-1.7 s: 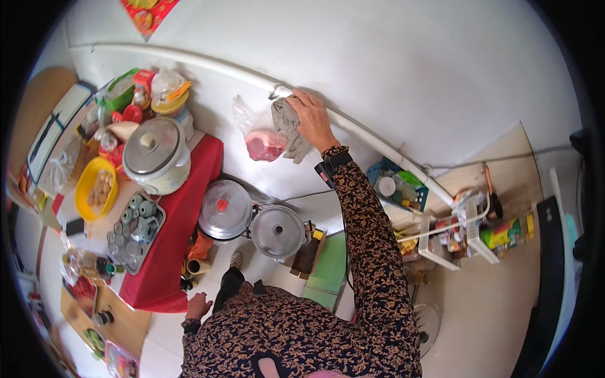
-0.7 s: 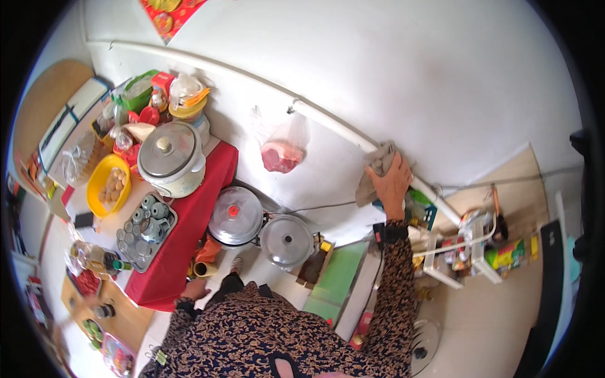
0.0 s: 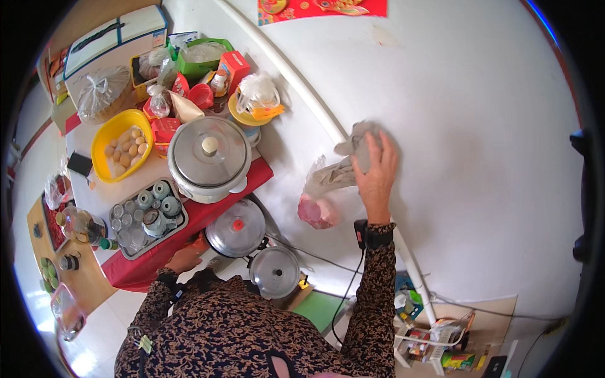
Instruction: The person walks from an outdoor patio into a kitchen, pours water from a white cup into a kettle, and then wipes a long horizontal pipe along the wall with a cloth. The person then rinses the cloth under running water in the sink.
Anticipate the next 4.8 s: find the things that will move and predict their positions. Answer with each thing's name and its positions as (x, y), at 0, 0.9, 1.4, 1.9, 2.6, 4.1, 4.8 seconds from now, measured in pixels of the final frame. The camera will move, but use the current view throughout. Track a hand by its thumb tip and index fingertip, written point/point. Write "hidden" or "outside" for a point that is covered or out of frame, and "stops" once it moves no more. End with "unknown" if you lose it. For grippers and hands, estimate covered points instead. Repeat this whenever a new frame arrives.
grey cleaning cloth: (352, 154) (276, 70) (341, 152) (439, 266) (424, 280) (434, 300) (417, 296)
left hand: (198, 263)/(197, 258) (180, 279)/(173, 274) (192, 260)/(187, 255) (214, 288)/(211, 278) (219, 297)/(214, 289) (212, 277)/(209, 268) (215, 293)/(211, 282)
right hand: (360, 165)/(370, 141) (279, 76)/(278, 55) (338, 165)/(347, 147) (433, 278)/(451, 272) (420, 282)/(435, 275) (430, 304)/(445, 302) (412, 302)/(423, 298)

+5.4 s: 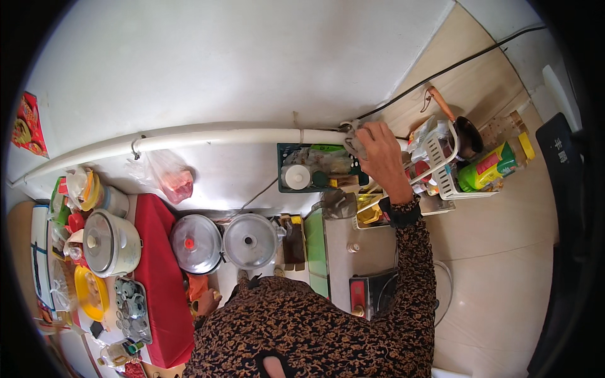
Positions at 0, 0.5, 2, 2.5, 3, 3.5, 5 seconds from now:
grey cleaning cloth: (356, 142) (271, 139) (232, 192) (212, 223) (337, 137) (225, 140) (388, 136)
left hand: (221, 298)/(215, 293) (213, 302)/(208, 298) (219, 227)/(229, 219) (213, 229)/(212, 215) (203, 245)/(209, 242) (192, 256)/(198, 253) (188, 285)/(193, 283)
right hand: (360, 151)/(358, 137) (286, 140)/(273, 131) (228, 201)/(237, 175) (214, 237)/(214, 212) (334, 144)/(342, 125) (228, 148)/(227, 126) (385, 139)/(399, 134)

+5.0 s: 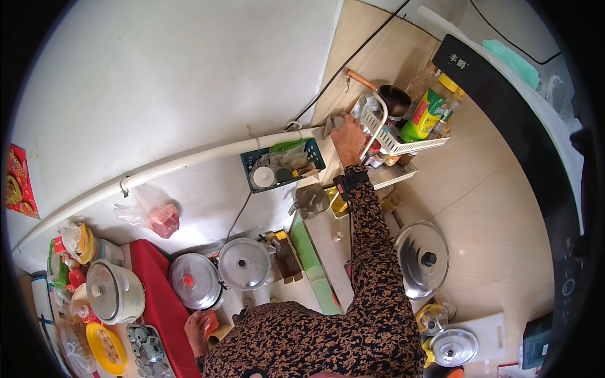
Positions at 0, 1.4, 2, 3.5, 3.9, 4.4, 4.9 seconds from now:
grey cleaning cloth: (335, 124) (319, 126) (227, 158) (171, 181) (144, 194) (116, 188) (78, 207)
left hand: (195, 314)/(199, 311) (207, 320)/(211, 317) (211, 324)/(214, 320) (195, 347)/(199, 344) (190, 347)/(195, 344) (186, 349)/(190, 345) (190, 351)/(194, 348)
right hand: (333, 128)/(344, 119) (316, 131)/(325, 118) (230, 162)/(231, 142) (172, 167)/(170, 169) (140, 179)/(135, 178) (122, 186)/(111, 181) (83, 204)/(75, 202)

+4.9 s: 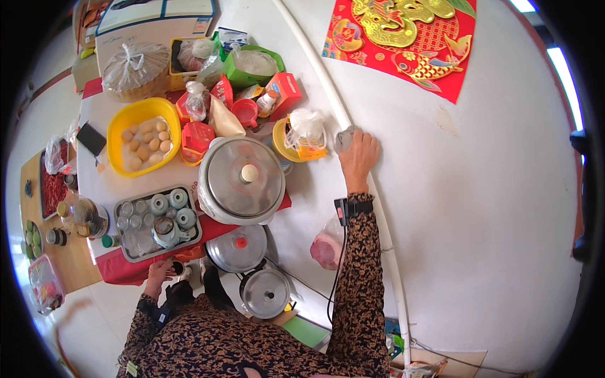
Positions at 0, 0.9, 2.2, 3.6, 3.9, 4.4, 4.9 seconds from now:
grey cleaning cloth: (345, 139) (294, 45) (319, 79) (361, 171) (331, 98) (357, 160) (366, 234)
left hand: (167, 263)/(172, 265) (154, 280)/(158, 279) (156, 289)/(160, 287) (145, 264)/(148, 264) (153, 278)/(156, 277) (158, 270)/(160, 270) (143, 275)/(147, 275)
right hand: (348, 147)/(354, 139) (298, 43)/(304, 38) (318, 75)/(317, 71) (359, 173)/(367, 163) (329, 101)/(337, 91) (354, 165)/(362, 146) (361, 234)/(379, 221)

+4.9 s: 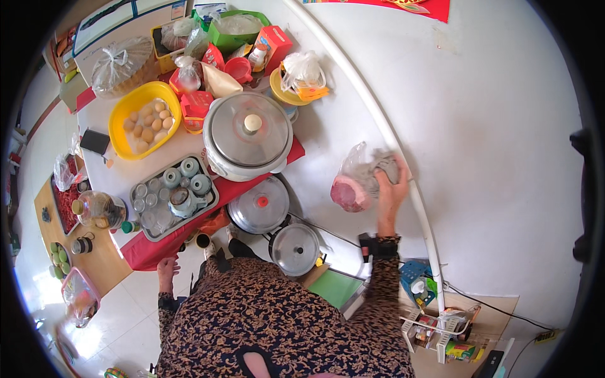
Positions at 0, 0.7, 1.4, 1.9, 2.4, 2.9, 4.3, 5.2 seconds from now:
grey cleaning cloth: (382, 171) (341, 101) (300, 39) (354, 102) (200, 154) (126, 350) outside hidden
left hand: (171, 258)/(175, 258) (184, 251)/(187, 251) (185, 264)/(187, 263) (195, 274)/(197, 273) (170, 314)/(174, 310) (166, 369)/(162, 360) outside unknown
right hand: (376, 172)/(393, 156) (358, 100)/(352, 89) (316, 34)/(311, 27) (367, 102)/(360, 89) (222, 132)/(201, 118) (112, 349)/(106, 347) outside unknown

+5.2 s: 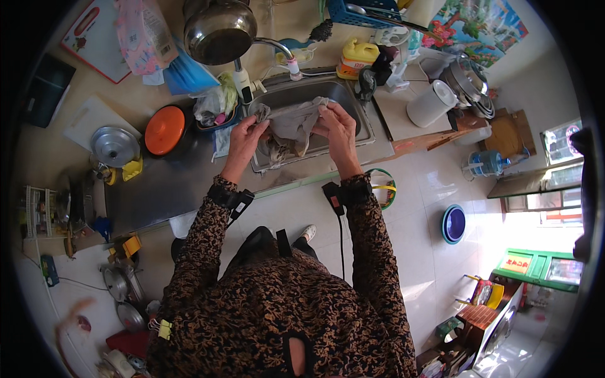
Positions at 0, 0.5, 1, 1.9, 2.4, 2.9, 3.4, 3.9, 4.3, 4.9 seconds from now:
grey cleaning cloth: (291, 129) (301, 126) (294, 144) (281, 152) (288, 145) (312, 114) (312, 132) (298, 157) (294, 129) (313, 123)
left hand: (266, 121)/(266, 122) (246, 129)/(246, 131) (286, 148)/(287, 153) (268, 159)/(269, 162) (264, 134)/(269, 133) (262, 117)/(267, 119) (264, 149)/(263, 153) (276, 157)/(274, 169) (277, 137)/(287, 140) (288, 139)/(296, 144)
right hand: (324, 107)/(317, 106) (355, 116)/(354, 116) (281, 106)/(278, 113) (262, 87)/(259, 96) (300, 153)/(296, 154) (332, 101)/(335, 101) (319, 144)/(323, 141) (318, 158)/(321, 152) (302, 125)/(303, 129) (314, 135)/(313, 132)

